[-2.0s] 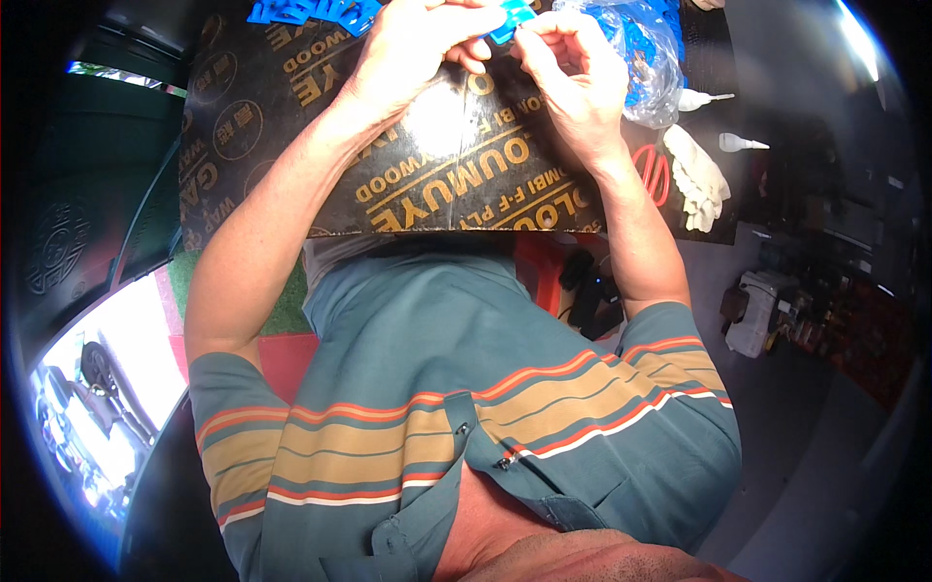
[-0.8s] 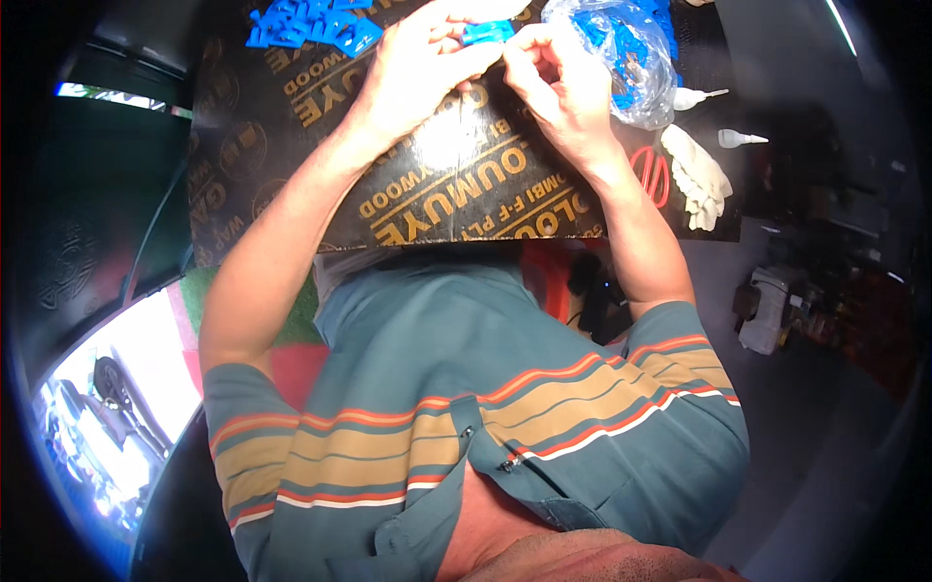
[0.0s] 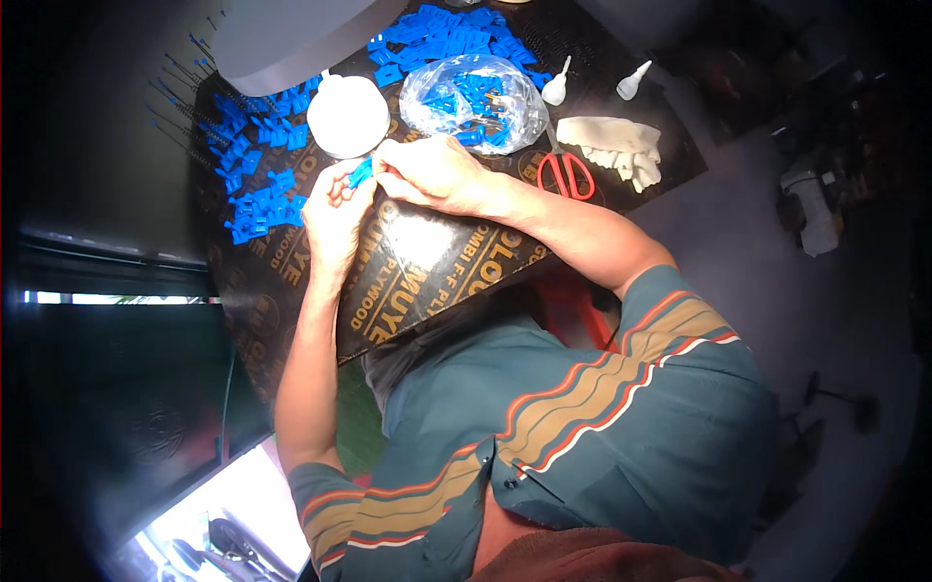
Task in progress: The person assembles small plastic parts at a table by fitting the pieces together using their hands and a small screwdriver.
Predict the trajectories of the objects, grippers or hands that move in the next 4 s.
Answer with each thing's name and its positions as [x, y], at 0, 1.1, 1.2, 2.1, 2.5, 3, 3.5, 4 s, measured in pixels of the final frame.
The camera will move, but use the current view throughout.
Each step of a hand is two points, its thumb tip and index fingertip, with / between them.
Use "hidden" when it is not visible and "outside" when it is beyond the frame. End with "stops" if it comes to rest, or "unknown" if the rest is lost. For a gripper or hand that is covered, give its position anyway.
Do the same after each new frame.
small blue plastic clip assembly: [360, 172] [365, 166] [365, 165] [377, 138] [372, 141] [357, 177] [361, 185] [358, 189]
left hand: [370, 181]/[358, 160] [379, 172]/[366, 153] [380, 170]/[368, 150] [396, 153]/[381, 137] [392, 158]/[376, 141] [368, 189]/[361, 169] [370, 195]/[355, 167] [365, 199]/[351, 170]
right hand: [383, 180]/[385, 166] [385, 172]/[371, 149] [386, 171]/[370, 150] [396, 143]/[393, 130] [395, 143]/[388, 131] [373, 178]/[374, 166] [375, 180]/[368, 168] [371, 183]/[369, 176]

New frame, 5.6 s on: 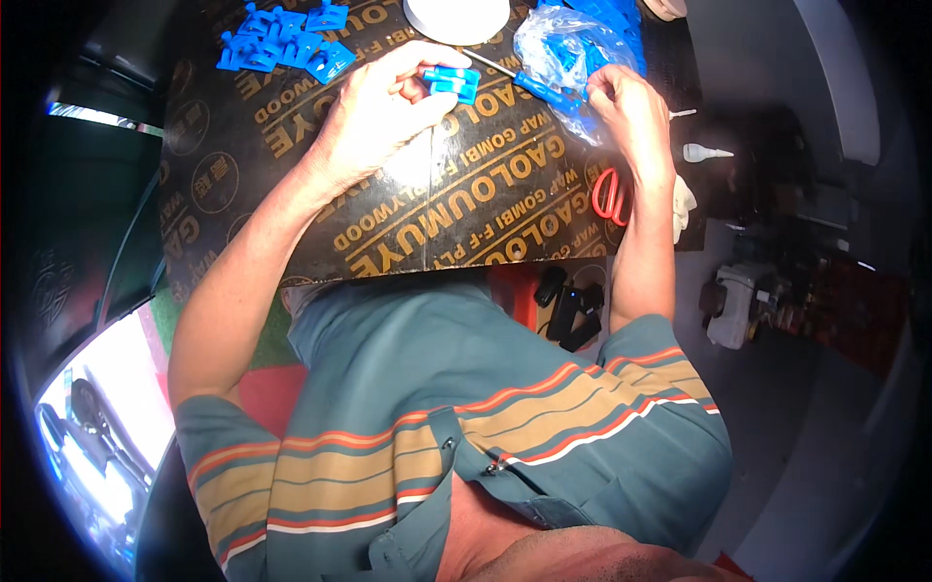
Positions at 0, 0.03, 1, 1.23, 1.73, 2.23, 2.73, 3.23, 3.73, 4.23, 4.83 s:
small blue plastic clip assembly: [454, 83] [455, 82] [456, 92] [455, 91] [453, 88] [455, 88] [455, 94] [452, 77] [446, 73] [442, 64] [442, 61]
left hand: [447, 104]/[456, 70] [447, 104]/[456, 70] [440, 116]/[458, 76] [444, 116]/[459, 76] [452, 107]/[461, 70] [456, 108]/[460, 72] [460, 112]/[465, 76] [451, 101]/[456, 65] [445, 97]/[451, 59] [439, 88]/[442, 52] [441, 84]/[445, 45]
right hand: [597, 89]/[600, 87] [597, 89]/[600, 87] [484, 89]/[484, 76] [483, 90]/[483, 78] [480, 86]/[481, 71] [481, 86]/[479, 71] [483, 93]/[475, 79] [484, 79]/[470, 67] [476, 79]/[467, 55] [468, 87]/[464, 52] [470, 77]/[470, 45]

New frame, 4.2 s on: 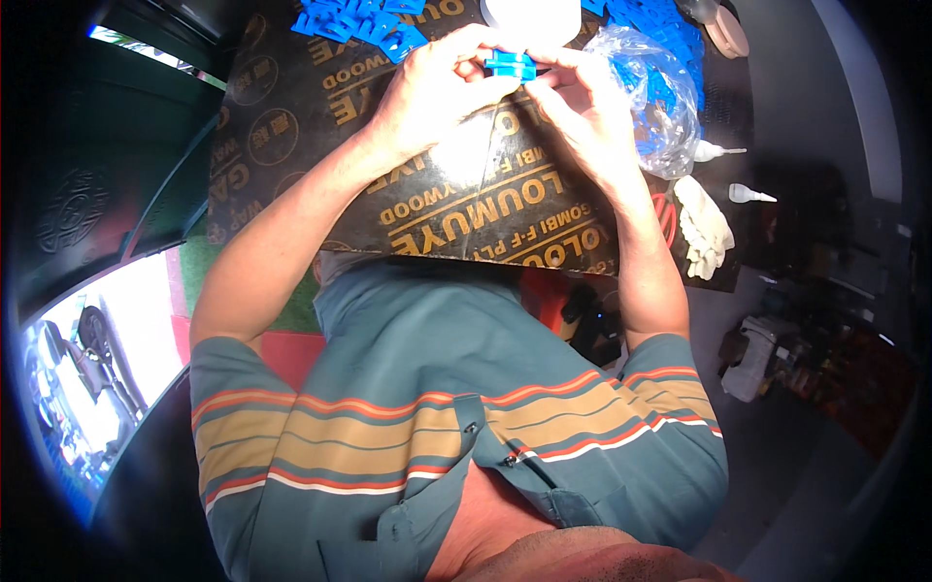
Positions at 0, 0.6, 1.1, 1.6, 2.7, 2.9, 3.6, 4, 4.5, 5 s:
left hand: [505, 87]/[513, 54] [508, 84]/[516, 47] [507, 83]/[516, 46] [507, 83]/[516, 46] [512, 82]/[507, 51] [513, 78]/[509, 49] [511, 76]/[509, 51] [502, 63]/[504, 56] stops
right hand: [533, 91]/[534, 57] [536, 82]/[540, 52] [546, 74]/[542, 53] [545, 74]/[541, 53] [531, 79]/[538, 63] stops

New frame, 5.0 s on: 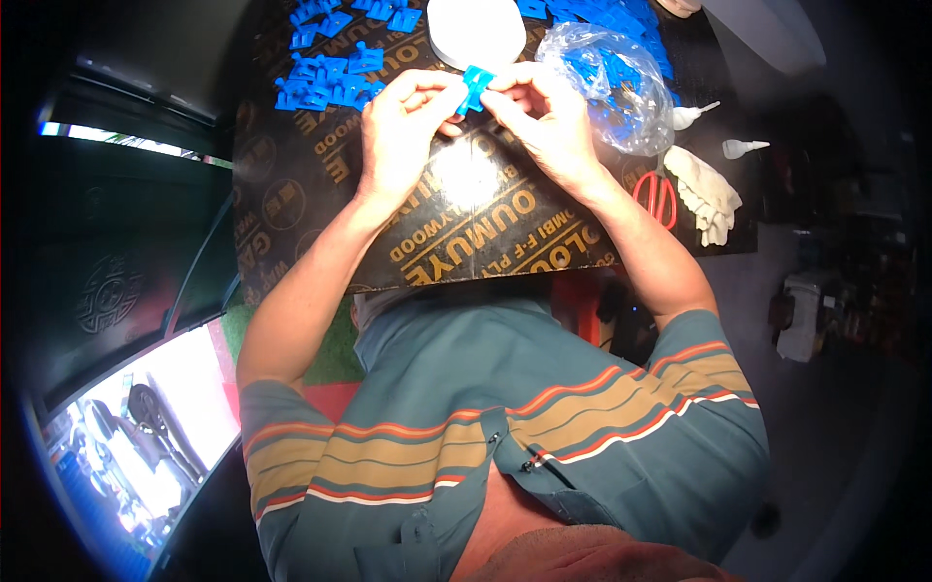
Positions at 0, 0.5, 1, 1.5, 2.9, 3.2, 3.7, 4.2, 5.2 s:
small blue plastic clip assembly: [473, 89] [468, 89] [465, 94] [465, 92] [463, 93] [466, 90] [462, 91] [464, 91] [451, 86]
left hand: [457, 91]/[457, 84] [453, 96]/[453, 86] [451, 94]/[452, 91] [448, 91]/[450, 87] [446, 89]/[451, 86] [450, 87]/[454, 84] [450, 88]/[451, 85] [447, 90]/[448, 86] [427, 84]/[435, 83]
right hand: [487, 103]/[490, 89] [481, 107]/[483, 93] [479, 108]/[483, 95] [477, 109]/[484, 96] [477, 108]/[487, 94] [482, 106]/[487, 90] [481, 105]/[485, 91] [482, 101]/[491, 90] [563, 108]/[566, 91]

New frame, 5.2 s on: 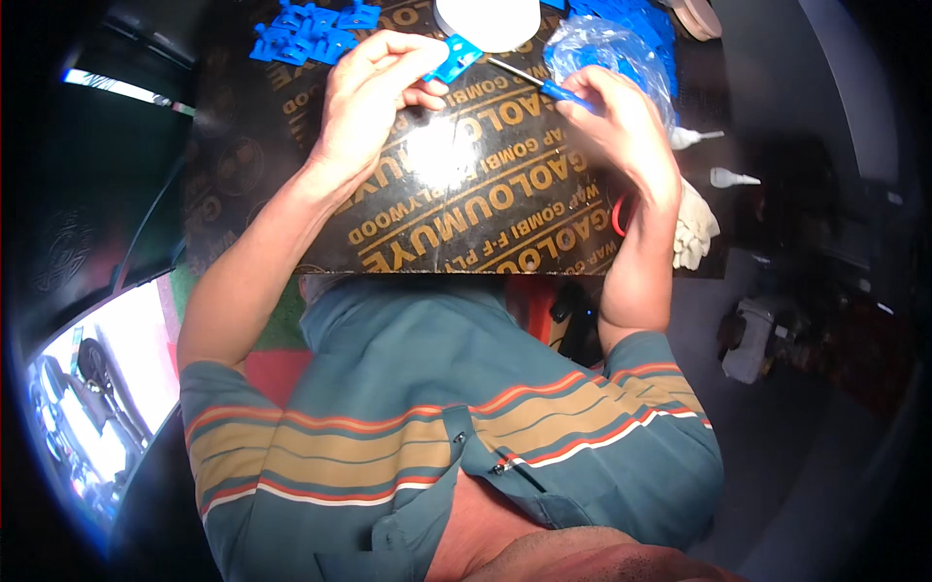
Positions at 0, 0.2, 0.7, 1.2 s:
small blue plastic clip assembly: [456, 58] [455, 50] [428, 26] [425, 25]
blue-handled screwdriver: [546, 87] [564, 73] [545, 70] [533, 65]
left hand: [430, 51]/[439, 51] [425, 45]/[439, 47] [397, 30]/[410, 26] [405, 23]/[416, 25]
right hand: [569, 106]/[575, 89] [583, 98]/[585, 79] [573, 92]/[575, 65] [560, 94]/[565, 64]

